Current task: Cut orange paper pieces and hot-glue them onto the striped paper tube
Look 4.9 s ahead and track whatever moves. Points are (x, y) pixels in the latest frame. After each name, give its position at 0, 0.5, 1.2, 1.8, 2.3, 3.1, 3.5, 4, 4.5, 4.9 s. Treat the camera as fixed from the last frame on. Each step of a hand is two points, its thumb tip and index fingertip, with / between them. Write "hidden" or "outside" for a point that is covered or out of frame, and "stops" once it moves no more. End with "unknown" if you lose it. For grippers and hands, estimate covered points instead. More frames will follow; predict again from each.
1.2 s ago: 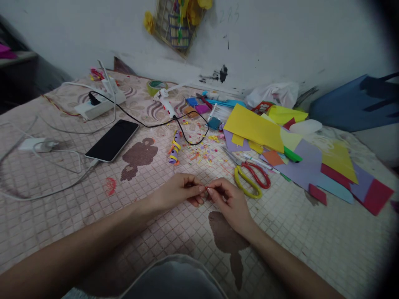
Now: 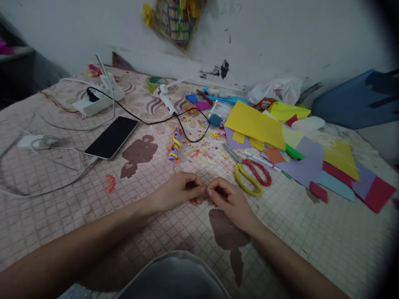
right hand: (209, 191)/(208, 197) (211, 190)/(206, 190) (210, 193)/(203, 190) (207, 194)/(204, 199) (208, 192)/(206, 196) stops

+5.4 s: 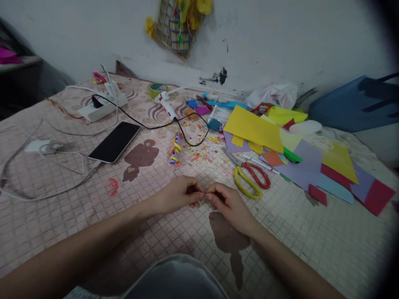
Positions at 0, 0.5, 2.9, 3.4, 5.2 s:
small orange paper piece: (204, 194) (205, 194) (177, 183) (153, 156) (163, 143)
left hand: (208, 196)/(205, 198) (207, 197)/(204, 197) (174, 184)/(174, 187) (156, 158)/(153, 163) (164, 143)/(162, 148)

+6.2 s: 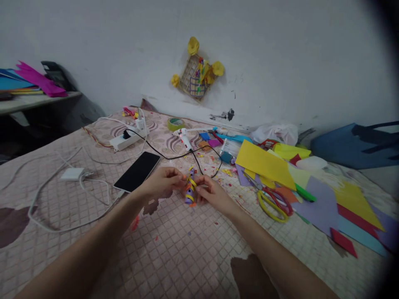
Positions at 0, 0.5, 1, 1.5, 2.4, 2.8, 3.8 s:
small orange paper piece: (183, 178) (176, 171) (177, 173) (185, 176) (187, 181) (186, 179) (182, 176)
white hot glue gun: (185, 137) (184, 136) (199, 127) (230, 180) (225, 188) (229, 182) (219, 166)
left hand: (186, 179)/(183, 181) (176, 173)/(175, 177) (178, 174)/(176, 178) (187, 179)/(184, 182) (188, 184)/(188, 186) (187, 181)/(187, 184) (183, 179)/(181, 182)
right hand: (196, 188)/(195, 186) (186, 145)/(188, 141) (197, 136)/(198, 139) (228, 191)/(235, 205) (224, 200)/(233, 214) (226, 192)/(235, 204) (216, 174)/(221, 184)

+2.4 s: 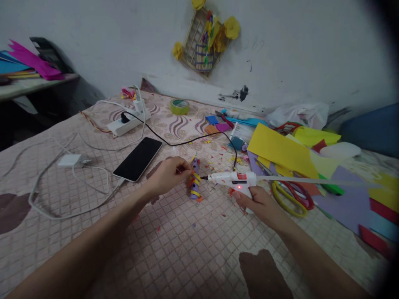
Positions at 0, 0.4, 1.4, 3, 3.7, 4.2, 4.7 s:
small orange paper piece: (191, 170) (190, 167) (186, 165) hidden (187, 159) (185, 161) (184, 163)
white hot glue gun: (237, 180) (241, 173) (230, 153) hidden (199, 118) (188, 124) (188, 122)
left hand: (192, 173)/(192, 175) (191, 171)/(191, 174) (186, 167)/(184, 171) (245, 197)/(253, 202) (188, 162)/(187, 165) unknown
right hand: (234, 193)/(243, 208) (236, 183)/(246, 196) (225, 162)/(230, 174) unknown

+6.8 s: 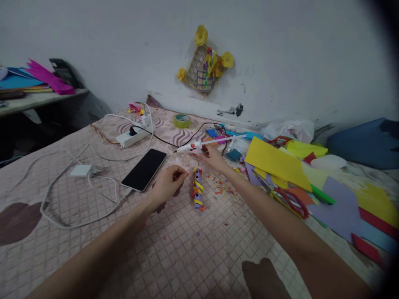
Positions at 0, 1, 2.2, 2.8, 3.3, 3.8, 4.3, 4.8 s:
small orange paper piece: (188, 174) (184, 153) (176, 150) (177, 149) (175, 149) (177, 150) (180, 143) (181, 145)
white hot glue gun: (193, 148) (193, 146) (194, 147) (194, 146) (194, 146) (195, 145) (199, 142) (200, 142)
left hand: (190, 175)/(188, 177) (183, 161)/(185, 161) (172, 152)/(173, 154) (174, 150)/(175, 151) (172, 149)/(174, 152) (176, 152)/(177, 153) (184, 144)/(182, 146) (183, 145)/(182, 148)

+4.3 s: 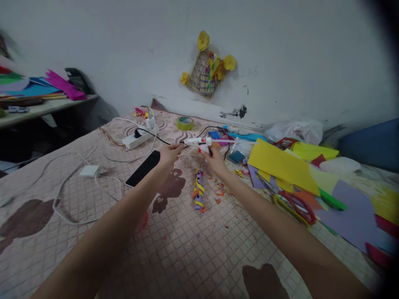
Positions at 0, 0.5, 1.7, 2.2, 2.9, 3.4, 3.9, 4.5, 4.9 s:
white hot glue gun: (201, 144) (201, 144) (204, 150) (210, 151) (200, 139) (201, 141) (203, 142) (213, 142) (213, 142)
large yellow paper sheet: (282, 164) (282, 164) (282, 164) (282, 164) (282, 164) (282, 164) (282, 164) (296, 157) (287, 160)
left hand: (186, 146)/(184, 148) (185, 147)/(184, 150) (202, 169)/(197, 176) (205, 159)/(209, 152) (198, 147)/(203, 148) (195, 149)/(206, 148) (203, 150)/(206, 150) (250, 229)/(255, 224) (245, 238)/(252, 240)
right hand: (203, 152)/(202, 149) (202, 153)/(202, 149) (239, 159)/(237, 154) (293, 193)/(286, 191) (287, 195)/(280, 194) (305, 201)/(294, 198) (289, 194)/(285, 190) (289, 172)/(284, 165) (310, 198)/(308, 195)

